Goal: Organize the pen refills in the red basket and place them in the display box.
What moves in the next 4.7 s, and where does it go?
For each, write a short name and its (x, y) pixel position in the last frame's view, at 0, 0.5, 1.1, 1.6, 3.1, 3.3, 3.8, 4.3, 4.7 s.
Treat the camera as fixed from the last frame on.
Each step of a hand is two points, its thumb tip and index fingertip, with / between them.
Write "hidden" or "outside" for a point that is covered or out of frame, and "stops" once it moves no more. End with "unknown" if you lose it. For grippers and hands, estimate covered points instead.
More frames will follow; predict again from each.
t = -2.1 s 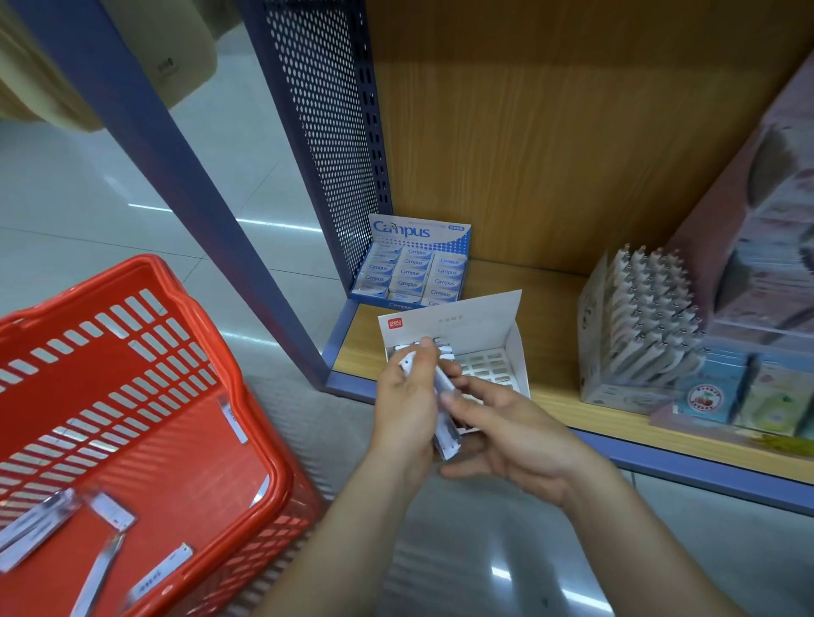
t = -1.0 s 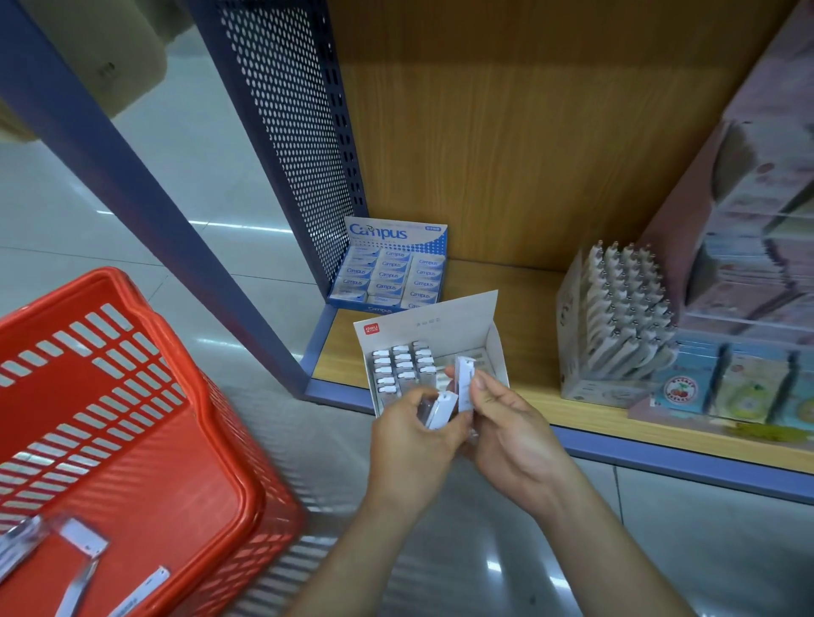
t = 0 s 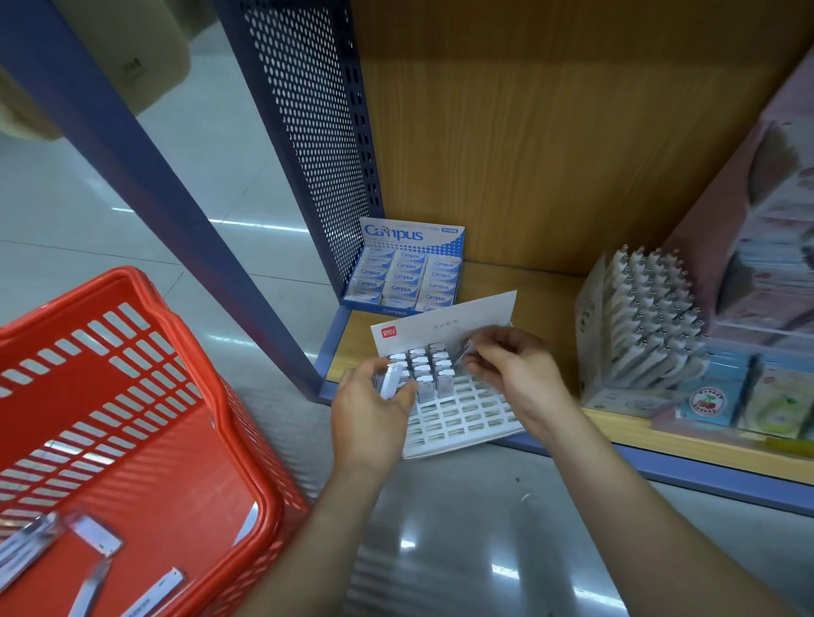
white slotted display box: (450, 379) (450, 378) (446, 378) (453, 358) (451, 379) (451, 378) (450, 376) (453, 369) (453, 369)
pen refill case: hidden hidden hidden (448, 382) (463, 356) (458, 351) (456, 347) hidden hidden
pen refill case: hidden hidden hidden hidden hidden hidden hidden (445, 402) (449, 374)
pen refill case: hidden hidden hidden hidden hidden hidden hidden (431, 418) (441, 405)
bunch of pen refill cases: (392, 380) (393, 375) (395, 375) (435, 391) (390, 381) (398, 380) (412, 442) hidden hidden
left hand: (412, 377)/(389, 356) (415, 376)/(398, 359) (415, 374)/(398, 358) (464, 390)/(446, 342) (408, 377)/(405, 364) (412, 372)/(418, 367) (423, 364)/(435, 367) (425, 350)/(436, 350) (416, 346)/(443, 349)
right hand: (473, 341)/(470, 341) (458, 337)/(459, 339) (452, 335)/(453, 346) (439, 388)/(439, 382) (462, 337)/(467, 340) (453, 349)/(462, 345) (448, 350)/(451, 342) (468, 337)/(476, 349) (451, 397)/(456, 386)

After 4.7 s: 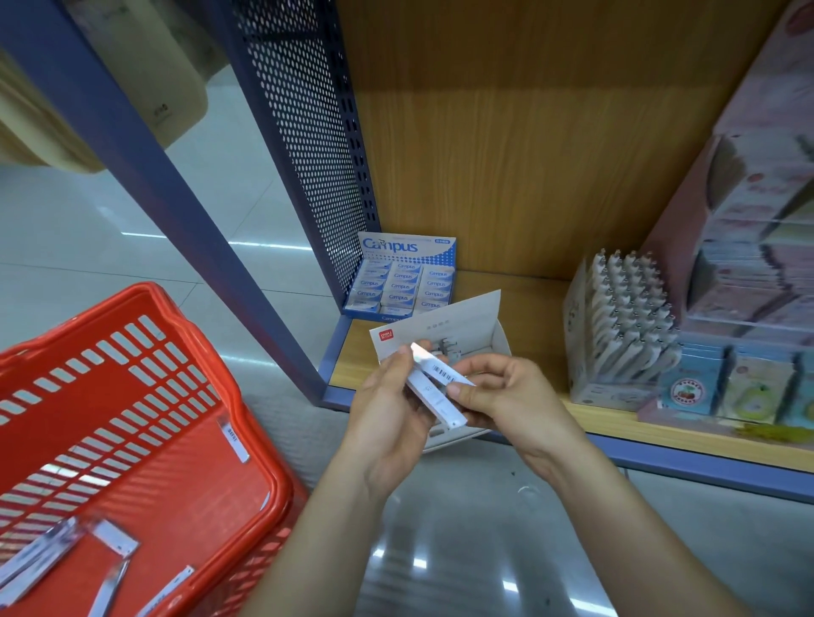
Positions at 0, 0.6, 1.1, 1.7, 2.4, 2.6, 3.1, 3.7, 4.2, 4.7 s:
white slotted display box: (445, 359) (445, 359) (446, 376) (444, 375) (443, 374) (444, 368) (444, 368) (444, 368) (445, 376) (448, 375)
pen refill case: (441, 370) (482, 369) (473, 361) (453, 356) (455, 358) hidden hidden hidden hidden hidden
pen refill case: (435, 399) (424, 458) (380, 391) (407, 374) (414, 399) (416, 407) (437, 381) (475, 381) (473, 367) (459, 369)
left hand: (410, 346)/(435, 348) (450, 391)/(457, 408) (401, 376)/(404, 381) (428, 364)/(434, 363) (423, 355)/(437, 354) (419, 347)/(434, 343) (406, 344)/(427, 343) (444, 394)/(453, 400) (410, 380)/(407, 376) (410, 383)/(409, 378)
right hand: (444, 392)/(448, 381) (504, 357)/(479, 347) (490, 344)/(489, 344) (450, 349)/(467, 347) (452, 350)/(467, 354) (448, 355)/(458, 373) (443, 400)/(439, 385) (504, 358)/(479, 358) (486, 351)/(485, 352) (465, 348)/(470, 350)

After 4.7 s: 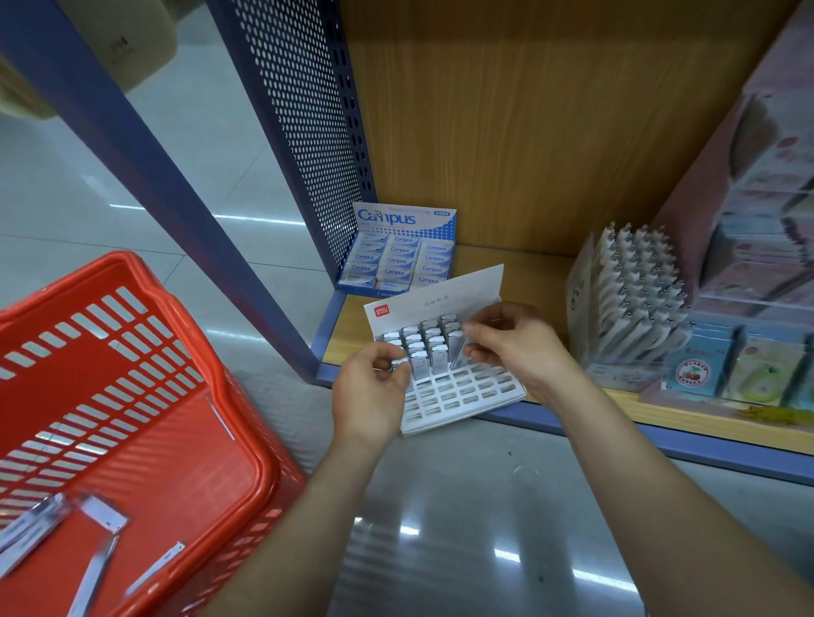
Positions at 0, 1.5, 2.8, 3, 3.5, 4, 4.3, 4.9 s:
bunch of pen refill cases: (31, 533) (31, 533) (31, 533) (31, 533) (11, 550) (76, 534) (104, 531) (43, 494)
pen refill case: (223, 421) (223, 421) (198, 410) (223, 404) (188, 464) (170, 493) (172, 491) (130, 430)
left hand: (405, 361)/(404, 356) (408, 362)/(413, 343) (111, 538)/(93, 525) (101, 531)/(103, 512) (75, 521)/(68, 480) (65, 558)/(61, 527) (82, 553)/(76, 532) (81, 478)/(85, 484)
right hand: (464, 326)/(469, 328) (452, 330)/(461, 338) (167, 440)/(184, 403) (194, 436)/(209, 389) (172, 497)/(183, 430) (151, 522)/(171, 461) (155, 511)/(168, 479) (68, 450)/(73, 459)

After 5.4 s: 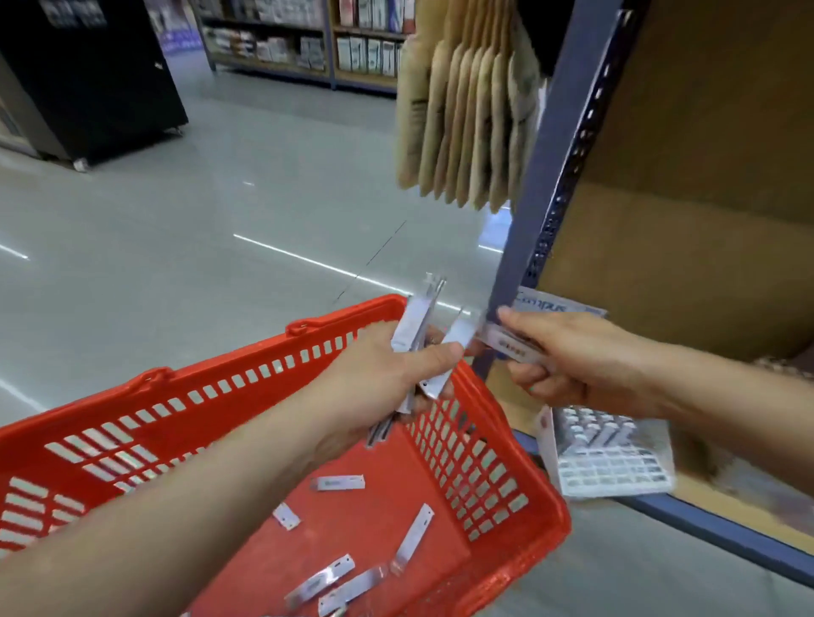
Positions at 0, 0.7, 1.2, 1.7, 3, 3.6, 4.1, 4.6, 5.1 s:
white slotted display box: (608, 445) (608, 445) (627, 435) (623, 433) (654, 431) (672, 429) (687, 408) stops
bunch of pen refill cases: (410, 343) (699, 389) (614, 403) (604, 404) (604, 404) (609, 400) (620, 399) (656, 415) (664, 410)
pen refill case: (513, 346) (716, 398) (675, 403) (636, 408) (633, 406) (622, 409) hidden hidden hidden
pen refill case: (449, 354) (706, 413) hidden hidden hidden hidden (643, 422) (675, 434) (671, 451)
left hand: (457, 352)/(442, 372) (715, 425)/(717, 430) (622, 415)/(618, 426) (615, 414)/(610, 421) (615, 415)/(614, 428) (621, 415)/(621, 427) (654, 422)/(648, 428) (700, 455)/(690, 431) (665, 431)/(666, 423)
right hand: (486, 309)/(486, 356) (753, 397)/(753, 386) (709, 380)/(712, 405) (652, 391)/(647, 404) (661, 398)/(648, 390) (642, 398)/(628, 390) (660, 403)/(659, 396) (669, 415)/(661, 403) (655, 453)/(645, 436)

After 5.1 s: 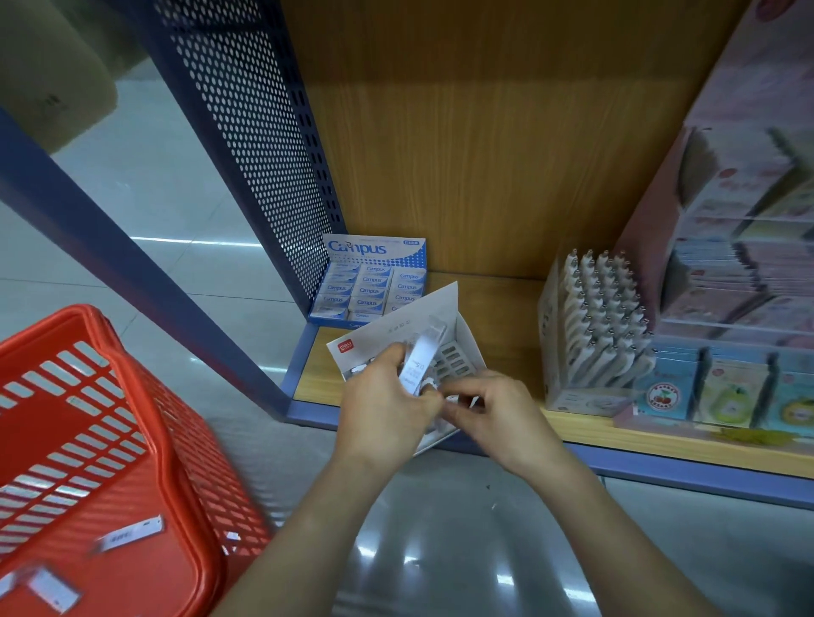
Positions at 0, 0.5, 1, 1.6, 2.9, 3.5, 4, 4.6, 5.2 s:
bunch of pen refill cases: (421, 360) (377, 368) (373, 376) (379, 378) (370, 370) (368, 372) (375, 373) (421, 395) (401, 409)
pen refill case: (455, 398) (456, 335) (447, 339) (433, 342) (442, 342) (438, 344) (435, 352) hidden hidden
pen refill case: hidden hidden hidden hidden hidden hidden hidden (423, 382) (437, 371)
left hand: (429, 384)/(422, 376) (383, 375)/(377, 378) (387, 387)/(380, 382) (390, 387)/(383, 379) (381, 381)/(372, 369) (380, 381)/(372, 368) (382, 379)/(373, 371) (442, 402)/(426, 407) (432, 388)/(426, 392)
right hand: (438, 406)/(427, 389) (451, 334)/(462, 320) (440, 344)/(440, 332) (431, 330)/(428, 336) (444, 338)/(437, 330) (458, 333)/(430, 319) (456, 354)/(437, 348) (431, 363)/(420, 358) (455, 361)/(449, 345)

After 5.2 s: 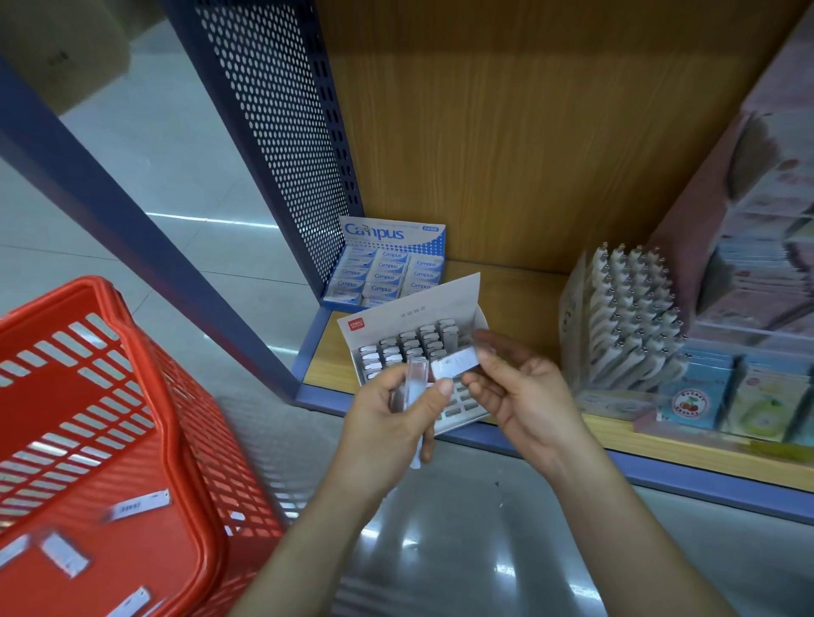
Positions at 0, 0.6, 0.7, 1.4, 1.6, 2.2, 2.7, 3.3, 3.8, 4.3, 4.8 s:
bunch of pen refill cases: (415, 401) (383, 367) (378, 373) (400, 372) (412, 376) (416, 391) (408, 393) (411, 358) (402, 365) (420, 358) (440, 354)
pen refill case: (455, 364) (490, 343) (481, 345) (459, 358) (459, 356) (467, 355) (467, 355) hidden hidden hidden hidden
pen refill case: hidden hidden hidden hidden hidden (434, 383) (455, 382) (484, 323) (467, 346) (460, 352) hidden
left hand: (449, 381)/(442, 385) (402, 358)/(398, 353) (397, 364)/(392, 367) (415, 364)/(409, 373) (429, 366)/(419, 385) (458, 388)/(435, 381) (461, 386)/(443, 375) (437, 351)/(440, 355) (417, 357)/(427, 353) (435, 345)/(445, 339) (441, 353)/(457, 332)
right hand: (473, 354)/(468, 337) (489, 344)/(491, 335) (481, 345)/(480, 338) (463, 350)/(449, 340) (467, 349)/(452, 343) (477, 364)/(467, 338) (482, 365)/(487, 359) (498, 299)/(492, 274) (476, 326)/(467, 310) (473, 338)/(446, 329) (449, 359)/(457, 347)

